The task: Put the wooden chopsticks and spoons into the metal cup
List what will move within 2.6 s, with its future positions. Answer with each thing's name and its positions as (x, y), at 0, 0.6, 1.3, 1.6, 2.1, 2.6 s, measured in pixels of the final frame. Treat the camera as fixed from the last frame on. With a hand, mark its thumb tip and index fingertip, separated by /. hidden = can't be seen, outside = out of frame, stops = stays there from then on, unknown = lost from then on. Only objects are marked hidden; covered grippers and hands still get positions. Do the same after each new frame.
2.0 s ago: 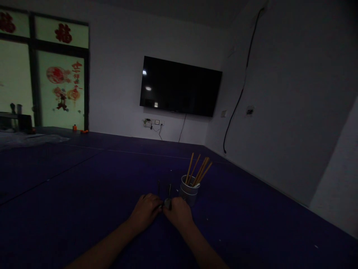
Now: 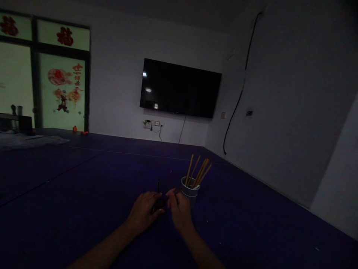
metal spoon: (171, 197) (180, 191) (205, 183) (203, 183) (200, 185) hidden
left hand: (163, 212)/(163, 196) (161, 206)/(159, 204) (158, 203)/(154, 211) (158, 203)/(155, 212) (158, 202)/(155, 210) (159, 206)/(159, 209)
right hand: (171, 191)/(165, 198) (177, 188)/(171, 191) (209, 179)/(201, 183) (202, 179)/(196, 186) (198, 180)/(198, 182) (207, 179)/(204, 180)

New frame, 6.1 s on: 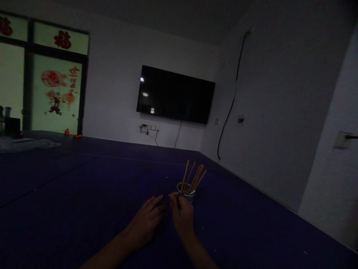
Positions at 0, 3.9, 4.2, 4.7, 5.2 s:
metal cup: (186, 194) (208, 197) stops
bunch of wooden chopsticks: (194, 177) (217, 179) stops
right hand: (173, 197)/(168, 200) (198, 192)/(215, 192) (197, 186)/(233, 194) (145, 225)/(144, 223) (144, 227)/(145, 228)

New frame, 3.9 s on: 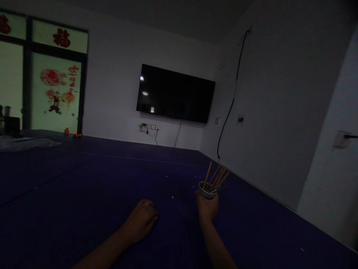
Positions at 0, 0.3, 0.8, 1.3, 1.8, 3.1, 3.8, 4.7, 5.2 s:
metal cup: (207, 195) (206, 196) (206, 196) (206, 196) (206, 196) (206, 196) (206, 196) (207, 193) (178, 189)
bunch of wooden chopsticks: (216, 178) (216, 177) (216, 177) (216, 177) (216, 177) (216, 177) (216, 177) (216, 177) (184, 167)
right hand: (197, 191)/(215, 191) (197, 185)/(232, 193) (145, 223)/(144, 221) (144, 225)/(145, 226) (145, 224)/(146, 227) (145, 222)/(147, 224) (145, 221)/(146, 224) (202, 194)/(199, 187) (182, 192)/(177, 188)

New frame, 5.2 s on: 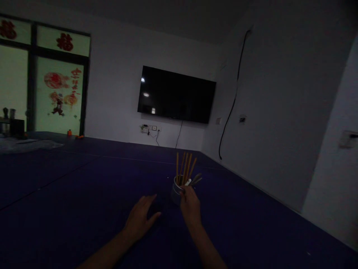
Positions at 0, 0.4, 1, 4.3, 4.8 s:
metal cup: (180, 191) (152, 203) (134, 189) (123, 183) (123, 183)
bunch of wooden chopsticks: (186, 168) (156, 176) (133, 166) hidden hidden
left hand: (158, 214)/(158, 197) (160, 211)/(152, 188) (141, 191)/(133, 177) unknown
right hand: (184, 193)/(178, 189) (158, 207)/(153, 204) (161, 207)/(153, 202) (154, 212)/(148, 209) (155, 212)/(148, 210)

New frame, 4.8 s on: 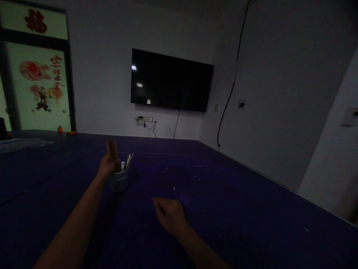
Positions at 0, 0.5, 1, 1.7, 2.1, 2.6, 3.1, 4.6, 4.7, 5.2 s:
bunch of wooden chopsticks: hidden (111, 151) (102, 143) (93, 159) (96, 166) (82, 152) (76, 200) (72, 203) stops

